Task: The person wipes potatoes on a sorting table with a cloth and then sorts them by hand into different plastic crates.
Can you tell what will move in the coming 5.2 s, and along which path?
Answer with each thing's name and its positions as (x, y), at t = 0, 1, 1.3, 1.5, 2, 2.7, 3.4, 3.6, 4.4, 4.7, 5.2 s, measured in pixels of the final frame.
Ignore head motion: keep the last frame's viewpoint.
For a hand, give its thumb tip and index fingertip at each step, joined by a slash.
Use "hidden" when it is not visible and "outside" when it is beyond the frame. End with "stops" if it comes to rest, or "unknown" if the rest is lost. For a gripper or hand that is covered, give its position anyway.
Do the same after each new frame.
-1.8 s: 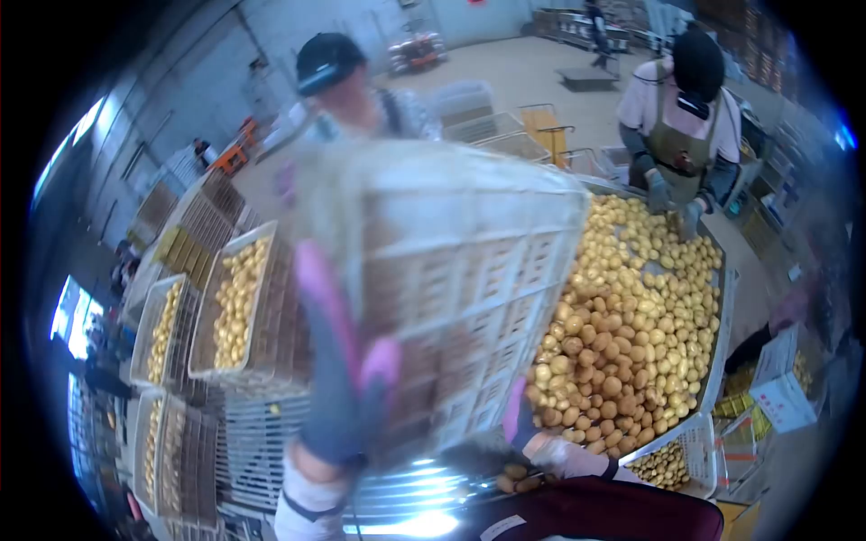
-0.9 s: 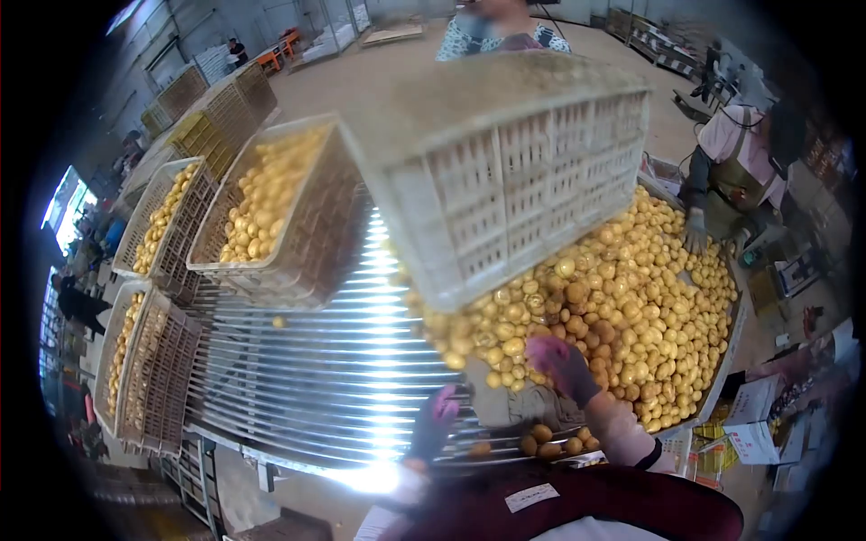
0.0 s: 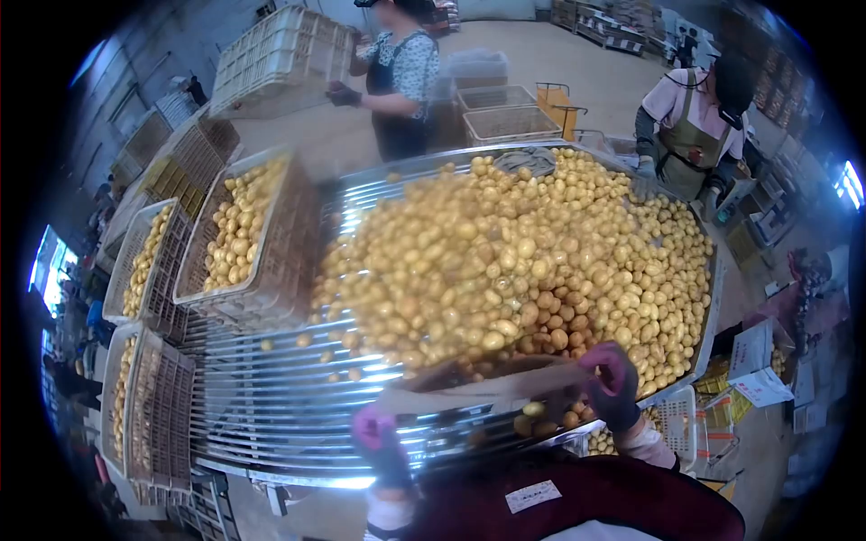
grey-brown wiping cloth: (487, 390) (484, 365) (544, 378) (547, 369) (497, 263) (490, 264) (465, 315) (439, 320) (439, 344) (436, 331) (439, 334)
left hand: (384, 418)/(378, 411) (432, 364)/(409, 341) (432, 368)/(418, 350) (397, 355)/(393, 348) (471, 256)/(460, 234) (477, 263)/(472, 251) (426, 335)/(420, 324) (417, 319)/(409, 306) (442, 385)/(430, 361) (431, 314)/(418, 307) (449, 374)/(434, 356)
right hand: (583, 373)/(585, 363) (562, 371)/(564, 358) (680, 346)/(689, 333) (699, 316)/(705, 303) (542, 231)/(537, 218) (523, 231)/(531, 216) (449, 271)/(441, 253) (420, 239)/(417, 226) (448, 308)/(440, 281) (424, 264)/(418, 244) (445, 309)/(434, 284)

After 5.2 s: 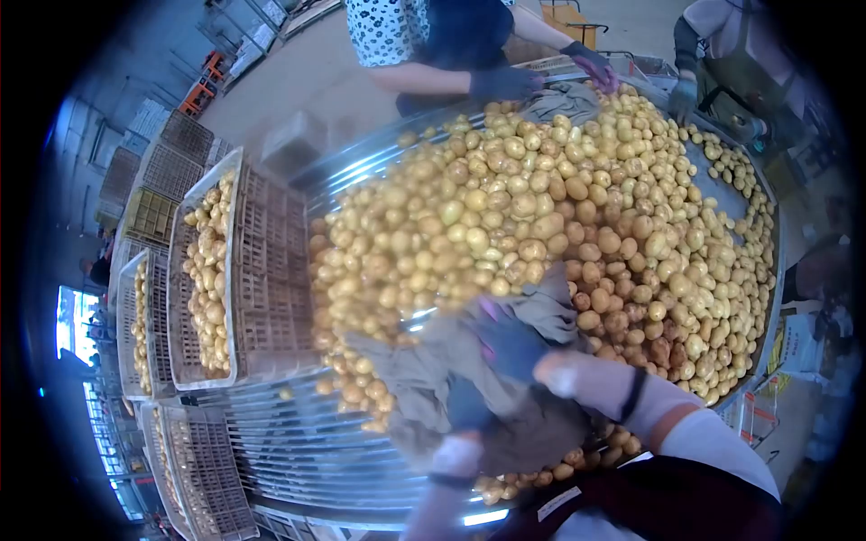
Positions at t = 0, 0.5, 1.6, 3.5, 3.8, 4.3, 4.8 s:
grey-brown wiping cloth: (480, 379) (481, 395) (679, 375) hidden (625, 247) (609, 302) (588, 248)
left hand: (497, 412)/(477, 391) (497, 463)/(480, 438) (628, 484)/(634, 451) unknown
right hand: (484, 346)/(466, 319) (556, 402)/(550, 369) (808, 276)/(812, 264) unknown

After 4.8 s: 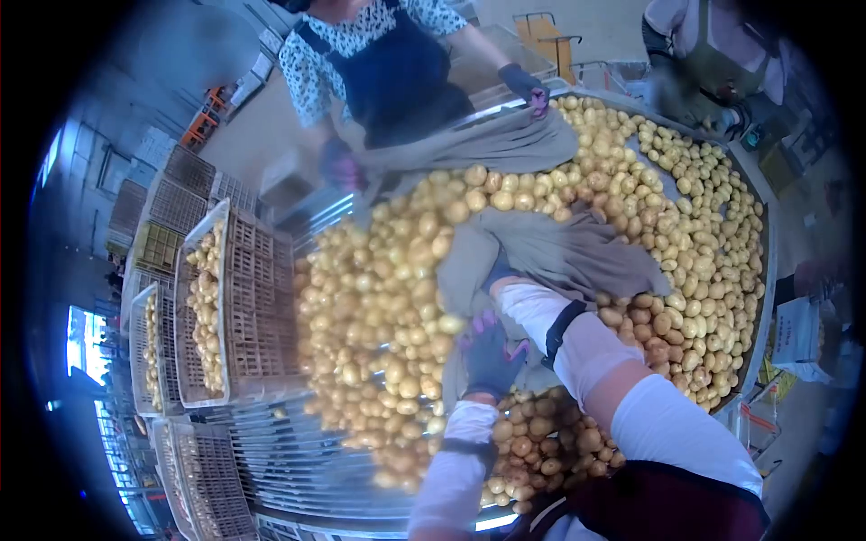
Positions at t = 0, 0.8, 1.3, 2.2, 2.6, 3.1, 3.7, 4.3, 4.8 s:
grey-brown wiping cloth: (541, 277) (547, 299) (550, 315) (538, 364) (595, 397) (583, 369) (572, 355) (550, 332) (536, 404)
left hand: (521, 346)/(495, 317) (539, 392)/(510, 373) (537, 425)/(525, 414) (474, 434)/(461, 421) (453, 514)/(441, 505) (541, 422)/(538, 399) (551, 446)/(547, 416) (555, 401)/(541, 379) (460, 457)/(457, 445)
right hand: (464, 266)/(466, 258) (472, 316)/(468, 291) (517, 362)/(507, 346) (689, 272)/(687, 265) (723, 377)/(725, 359) (604, 326)/(600, 295) (610, 376)/(600, 351) (584, 317)/(577, 296) (595, 390)/(601, 385)

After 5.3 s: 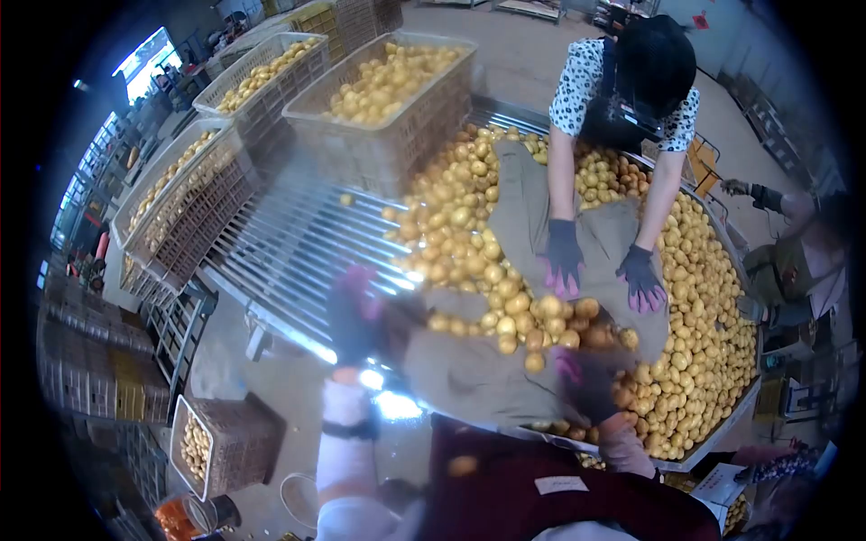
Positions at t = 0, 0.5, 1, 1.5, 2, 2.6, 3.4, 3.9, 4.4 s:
grey-brown wiping cloth: (480, 368) (454, 317) (447, 287) (472, 295) (472, 296) (555, 209) (539, 240) (523, 247) (506, 275)
left hand: (384, 296)/(377, 275) (462, 311)/(457, 279) (451, 287)/(439, 258) (472, 268)/(460, 234) (464, 325)/(453, 309) (517, 190)/(503, 151) (524, 257)/(531, 232) (534, 262)/(547, 241) (512, 308)/(514, 300)
right hand: (554, 374)/(558, 361) (494, 321)/(502, 289) (487, 302)/(493, 275) (488, 304)/(489, 286) (522, 323)/(524, 300) (659, 243)/(668, 223) (565, 259)/(578, 237) (565, 247)/(570, 234) (561, 312)/(566, 290)

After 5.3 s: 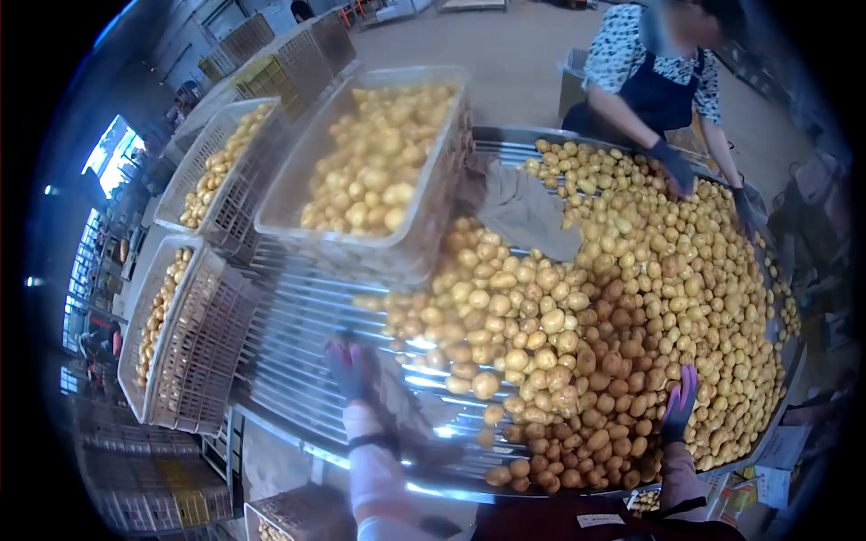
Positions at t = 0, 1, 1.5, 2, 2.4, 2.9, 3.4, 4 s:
grey-brown wiping cloth: (403, 413) (520, 398) stops
left hand: (354, 346)/(333, 340) (647, 365)/(647, 340) (628, 340)/(629, 315) (474, 395)/(446, 385) (619, 426)/(607, 406) (636, 424)/(626, 405) (634, 422)/(621, 404) (648, 423)/(644, 405)
right hand: (676, 386)/(683, 367) (678, 380)/(687, 359) (688, 384)/(697, 364) (705, 429)/(716, 408) (720, 411)/(727, 397) (711, 397)/(714, 384) (675, 441)/(675, 432) (663, 446)/(661, 440)

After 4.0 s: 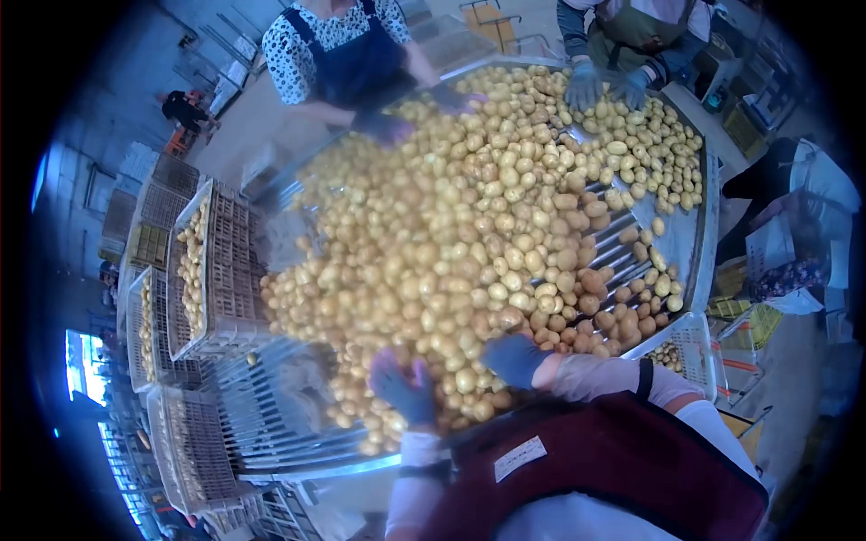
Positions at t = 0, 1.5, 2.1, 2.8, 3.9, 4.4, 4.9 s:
small yellow potato: hidden hidden hidden hidden (467, 179) (478, 199) hidden
left hand: (422, 359)/(395, 347) (527, 350)/(524, 310) (431, 335)/(411, 315) (425, 336)/(405, 317) stops
right hand: (495, 366)/(491, 361) (630, 322)/(606, 317) (688, 399)/(698, 391) (559, 259)/(568, 242) (471, 183)/(465, 171) (476, 203)/(475, 194) (693, 349)/(690, 344)

